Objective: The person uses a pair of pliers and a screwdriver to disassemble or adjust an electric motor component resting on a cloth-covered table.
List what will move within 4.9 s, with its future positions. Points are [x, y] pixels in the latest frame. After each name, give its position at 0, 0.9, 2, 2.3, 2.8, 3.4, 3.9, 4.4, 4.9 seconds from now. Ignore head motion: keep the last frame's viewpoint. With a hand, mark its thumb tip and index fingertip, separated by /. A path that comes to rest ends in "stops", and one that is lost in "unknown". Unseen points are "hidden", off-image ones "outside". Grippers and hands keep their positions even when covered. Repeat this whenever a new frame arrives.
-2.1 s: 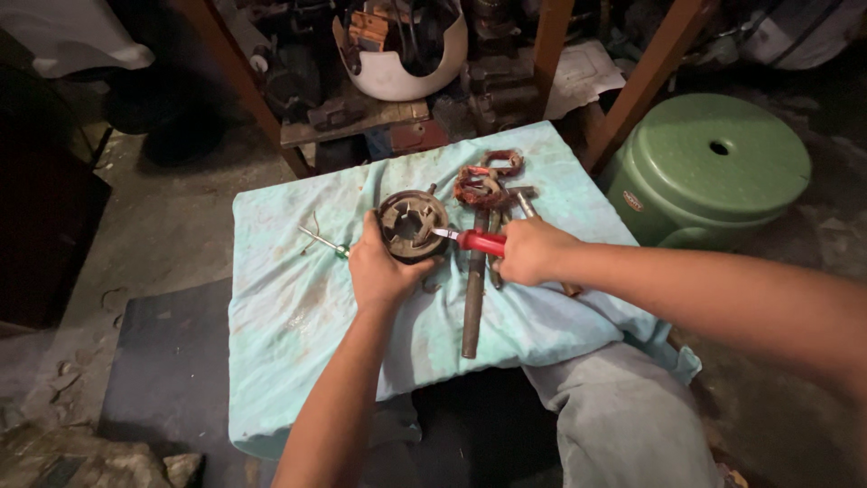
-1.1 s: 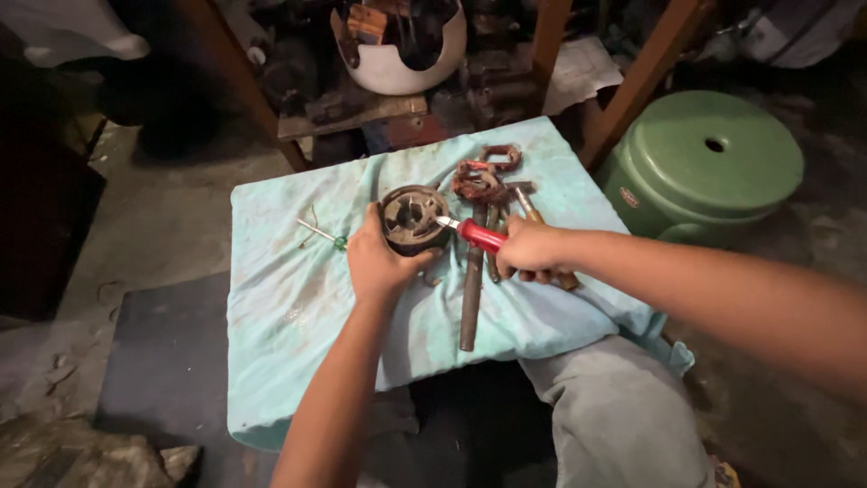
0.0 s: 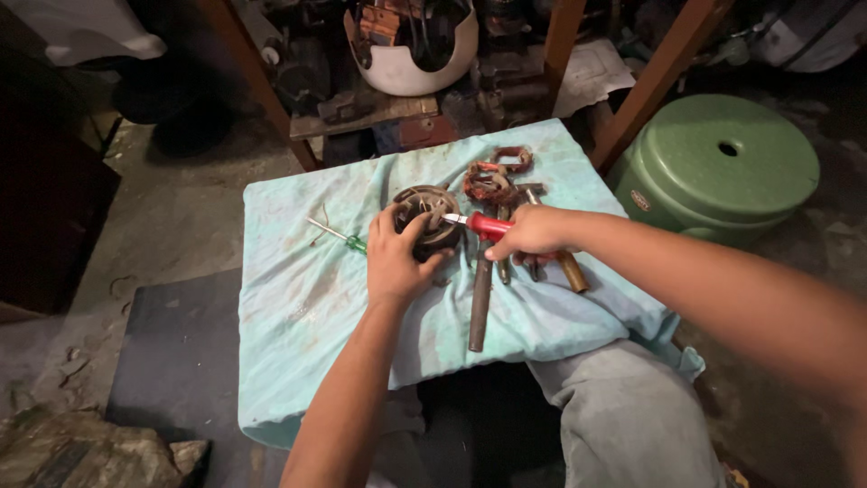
red-handled pliers: [493, 228] [493, 235] [494, 236] [493, 236] [493, 235] [491, 233] [491, 238] [481, 246] [485, 245]
right hand: [493, 256]/[514, 258] [513, 257]/[514, 239] [513, 245]/[506, 239] [517, 254]/[495, 265] [517, 262]/[505, 261] [509, 258]/[500, 241] [493, 272]/[512, 267] [490, 275]/[495, 261] [497, 278]/[492, 277]

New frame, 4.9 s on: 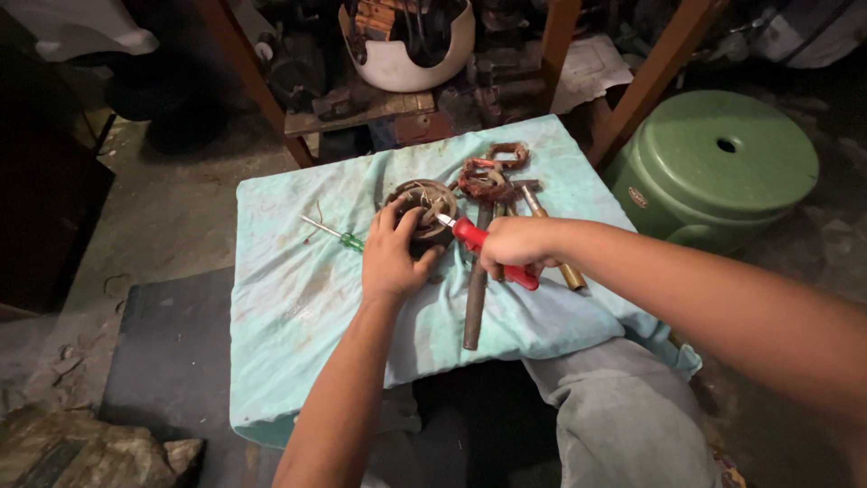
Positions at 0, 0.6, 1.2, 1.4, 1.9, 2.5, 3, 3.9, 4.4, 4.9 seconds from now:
left hand: [437, 252]/[420, 207] [436, 251]/[419, 213] [441, 253]/[422, 225] stops
right hand: [493, 274]/[489, 273] [501, 257]/[503, 254] [488, 263]/[510, 252] [496, 254]/[507, 237] [513, 258]/[486, 257] [506, 258]/[480, 258] [507, 261]/[481, 263] [503, 256]/[473, 252] [501, 255]/[473, 252] [478, 266]/[492, 264]

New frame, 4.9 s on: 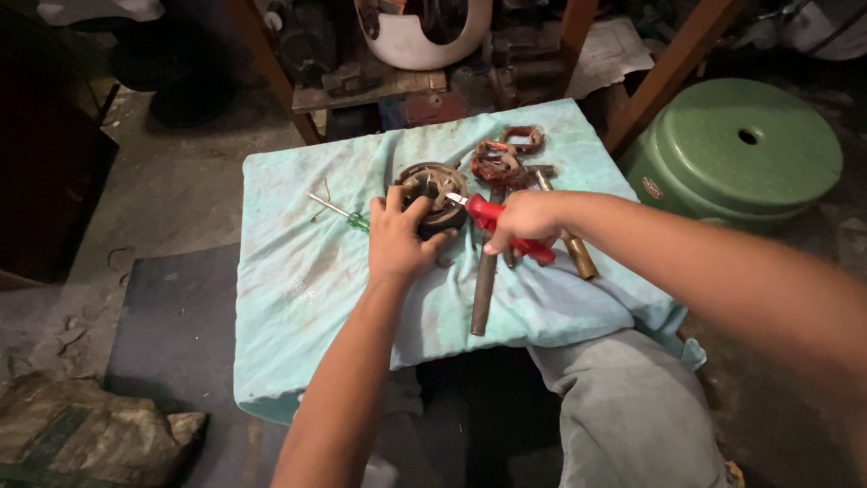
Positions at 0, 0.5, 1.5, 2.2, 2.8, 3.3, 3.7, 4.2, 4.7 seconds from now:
right hand: [489, 249]/[503, 248] [493, 239]/[504, 235] [501, 241]/[510, 244] [501, 239]/[515, 236] [524, 243]/[524, 246] [522, 241]/[514, 232] [513, 238]/[490, 235] [513, 239]/[488, 234] [514, 238]/[482, 234]

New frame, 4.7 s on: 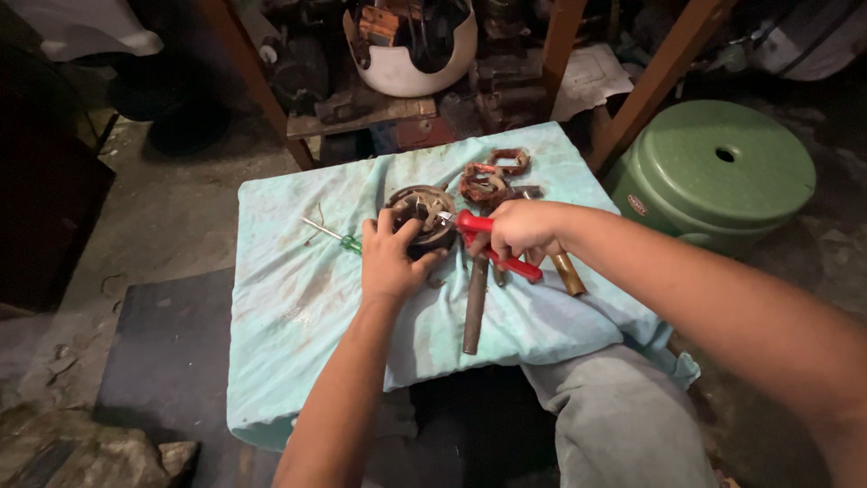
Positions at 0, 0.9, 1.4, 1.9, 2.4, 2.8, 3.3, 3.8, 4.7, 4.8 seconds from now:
right hand: [502, 258]/[472, 255] [479, 276]/[492, 270] [484, 273]/[496, 270] [481, 275]/[490, 268] [481, 275]/[491, 267] [483, 273]/[490, 267] [483, 273]/[493, 270] [479, 268]/[492, 268] [480, 274]/[496, 269] [481, 266]/[493, 267]

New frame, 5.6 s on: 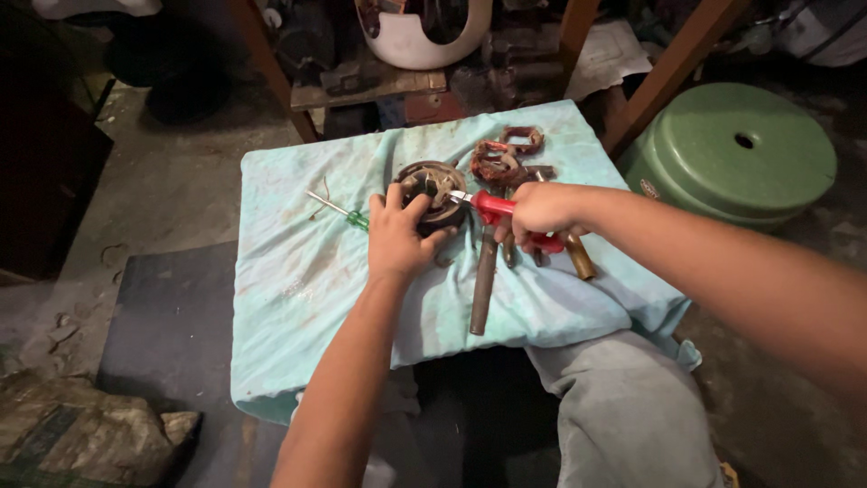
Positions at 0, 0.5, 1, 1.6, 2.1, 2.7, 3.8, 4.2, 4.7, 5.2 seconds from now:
right hand: [521, 239]/[503, 238] [504, 230]/[506, 222] [482, 242]/[520, 245] [519, 233]/[528, 209] [530, 220]/[520, 210] [532, 229]/[532, 229] [521, 243]/[521, 238] [520, 242]/[514, 241] [512, 239]/[508, 212] [491, 256]/[511, 246]

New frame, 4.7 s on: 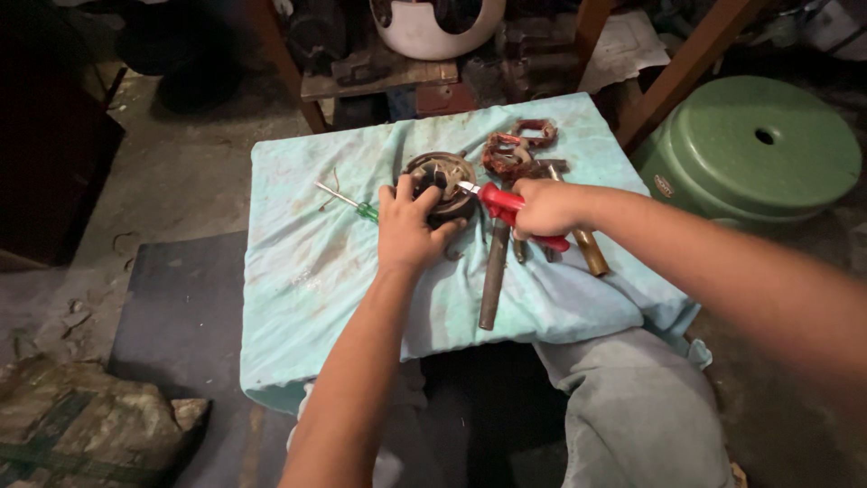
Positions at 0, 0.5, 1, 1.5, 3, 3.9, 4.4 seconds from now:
red-handled pliers: [507, 205] [504, 209] [505, 208] [507, 209] [508, 205] [509, 210] [532, 205]
right hand: [522, 232]/[518, 205] [501, 249]/[521, 240] [511, 247]/[524, 236] [504, 236]/[526, 242] [531, 228]/[537, 222] [535, 237]/[539, 219] [549, 226]/[552, 198]

